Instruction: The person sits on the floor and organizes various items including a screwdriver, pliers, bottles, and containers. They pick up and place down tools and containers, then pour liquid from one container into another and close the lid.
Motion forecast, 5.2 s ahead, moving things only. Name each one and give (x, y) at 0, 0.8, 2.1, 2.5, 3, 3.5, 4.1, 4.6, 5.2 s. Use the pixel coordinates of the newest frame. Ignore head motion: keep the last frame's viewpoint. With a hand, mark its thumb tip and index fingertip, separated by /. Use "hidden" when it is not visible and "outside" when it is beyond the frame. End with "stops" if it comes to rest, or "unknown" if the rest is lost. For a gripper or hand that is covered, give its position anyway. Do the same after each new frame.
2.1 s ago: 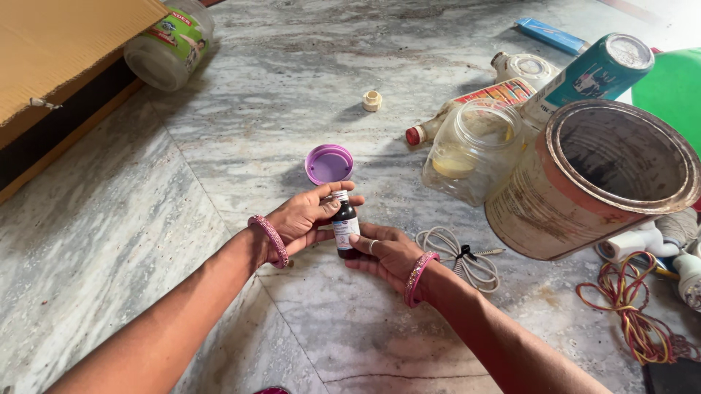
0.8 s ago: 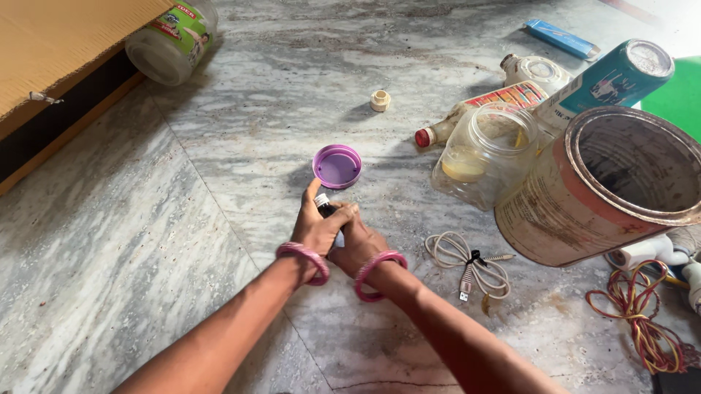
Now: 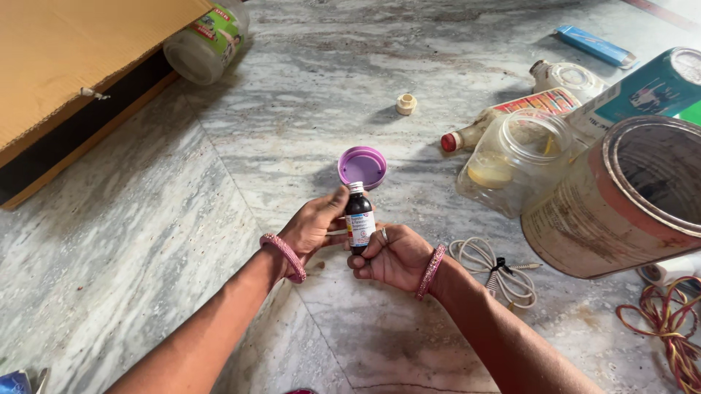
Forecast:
small brown medicine bottle with white cap: (359, 221) (291, 229) (31, 332) outside (19, 349) (50, 337) (11, 353) outside outside
left hand: (335, 190)/(355, 200) (277, 211)/(280, 204) outside outside outside (35, 363)/(25, 338) (21, 355)/outside (50, 351)/(44, 338) (188, 275)/(201, 243)
right hand: (366, 250)/(348, 232) (297, 264)/(300, 219) outside/(16, 344) outside outside/(1, 357) outside/(48, 331) outside/(39, 342) (104, 385)/(70, 331) (217, 304)/(200, 252)

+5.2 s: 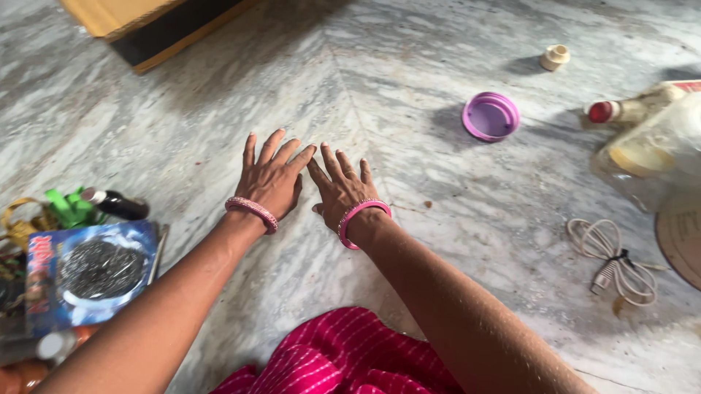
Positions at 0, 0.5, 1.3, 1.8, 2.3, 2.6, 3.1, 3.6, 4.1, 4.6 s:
purple plastic lid: (490, 117) (490, 117) (490, 117) (508, 106) (503, 104) (509, 120) (506, 158) (530, 153) (583, 125) (485, 133)
clear square plastic jar: (655, 151) (655, 151) (655, 151) (655, 151) (655, 151) (655, 151) (655, 151) (655, 151) (692, 130) (556, 130)
yellow plastic lid: (640, 158) (640, 158) (640, 158) (640, 158) (640, 158) (640, 158) (640, 158) (640, 158) (640, 158) (536, 138)
left hand: (293, 175)/(311, 147) (386, 153)/(388, 115) (475, 114)/(474, 89) (472, 82)/(473, 58) (523, 64)/(522, 42) (534, 83)/(523, 58) (539, 107)/(522, 114) (547, 111)/(541, 125) (602, 156)/(616, 85) (546, 95)/(535, 62)
right hand: (316, 210)/(311, 155) (403, 192)/(412, 145) (481, 135)/(502, 88) (490, 122)/(510, 75) (550, 89)/(534, 90) (555, 109)/(545, 107) (567, 143)/(551, 139) (581, 139)/(568, 136) (700, 132)/outside (629, 125)/(626, 125)

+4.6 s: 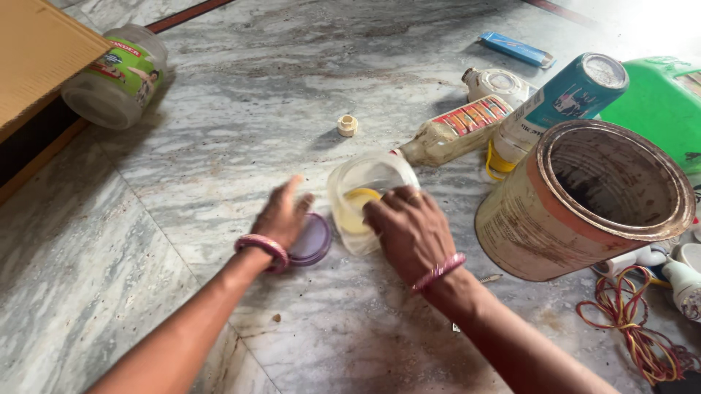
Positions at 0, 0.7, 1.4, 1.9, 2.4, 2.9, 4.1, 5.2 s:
clear square plastic jar: (370, 200) (382, 189) (404, 174) stops
large clear jar with green label: (115, 78) (115, 78) (115, 78) (115, 78) (115, 78) (130, 62) (170, 65) (162, 79)
yellow plastic lid: (360, 210) (370, 198) (387, 185) stops
left hand: (323, 196)/(306, 168) (277, 207)/(265, 177) (186, 190)/(178, 168) (173, 148)/(172, 120) (157, 135)/(147, 87) (153, 125)/(124, 84) (205, 99)/(166, 58) (175, 98)/(173, 94)
right hand: (377, 216)/(375, 216) (396, 197)/(377, 151) (188, 203)/(177, 152) (176, 201)/(179, 144) (166, 187)/(175, 130) (162, 184)/(172, 127) (169, 182)/(181, 131) (195, 168)/(203, 154)

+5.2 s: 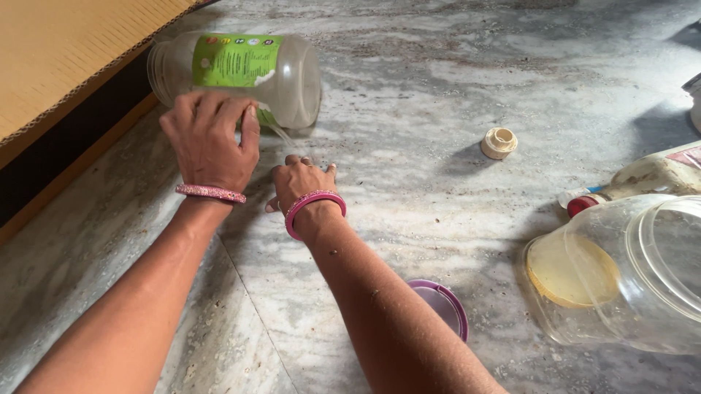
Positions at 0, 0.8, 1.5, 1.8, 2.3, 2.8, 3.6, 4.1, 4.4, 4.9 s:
large clear jar with green label: (235, 79) (223, 101) (189, 200) (185, 258) (170, 364) (174, 369) outside outside outside outside
left hand: (252, 113)/(250, 105) (254, 88)/(227, 39) (226, 171)/(225, 151) (182, 216)/(178, 208) (118, 293)/(78, 241) (91, 353)/(48, 315) outside unknown
right hand: (270, 211)/(282, 186) (275, 217)/(277, 183) (277, 219)/(283, 174) (205, 279)/(221, 218) outside/(207, 360) outside outside outside outside outside

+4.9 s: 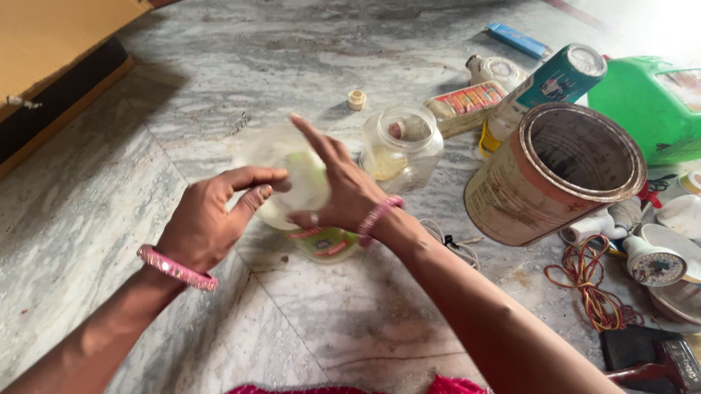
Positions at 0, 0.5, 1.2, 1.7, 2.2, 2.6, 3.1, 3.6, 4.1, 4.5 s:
purple plastic lid: hidden (299, 185) (264, 154) (330, 143) (314, 154) (297, 153) (307, 141) (390, 129) (390, 117) (385, 125)
clear square plastic jar: (401, 148) (401, 148) (401, 148) (401, 148) (401, 148) (401, 148) (401, 148) (417, 156) (386, 160) (386, 166)
large clear jar with green label: (301, 192) (347, 177) (337, 173) (331, 182) (318, 189) (311, 186) (256, 178) (221, 178) stops
yellow plastic lid: (384, 163) (384, 163) (384, 163) (384, 163) (384, 163) (384, 163) (384, 163) (378, 168) (373, 173) (371, 172)
left hand: (265, 187)/(277, 172) (298, 204)/(302, 149) (265, 133)/(274, 138) (355, 180)/(354, 109) (342, 191)/(333, 123) (330, 189)/(315, 112) (336, 177)/(330, 101) (415, 158)/(410, 96) (423, 139)/(414, 91) (421, 144)/(406, 97)
right hand: (295, 226)/(301, 125) (346, 213)/(368, 131) (329, 204)/(381, 109) (323, 214)/(378, 113) (306, 226)/(346, 133) (299, 223)/(328, 127) (291, 205)/(298, 152) (402, 161)/(468, 119) (379, 173)/(431, 125) (371, 175)/(431, 120)

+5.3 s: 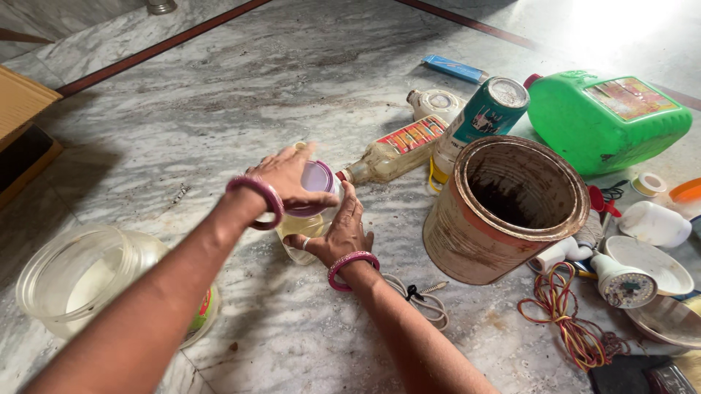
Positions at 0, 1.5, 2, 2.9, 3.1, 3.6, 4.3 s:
purple plastic lid: (312, 185) (311, 186) (265, 224) (271, 253) (262, 260) (266, 247) (268, 201)
clear square plastic jar: (308, 220) (304, 222) (320, 240) (294, 223) (327, 207) (349, 215) (358, 201)
yellow plastic lid: (301, 227) (294, 229) (346, 251) (311, 228) (342, 212) (342, 222) (281, 240)
left hand: (327, 213)/(318, 154) (313, 222)/(325, 160) (271, 212)/(271, 186) (267, 228)/(295, 259) (250, 224)/(272, 252) (253, 204)/(272, 235) (263, 182)/(254, 176)
right hand: (288, 242)/(349, 179) (286, 235)/(347, 183) (360, 210)/(333, 217) (317, 226)/(328, 138) (337, 217)/(340, 129) (354, 211)/(380, 134) (357, 200)/(399, 130)

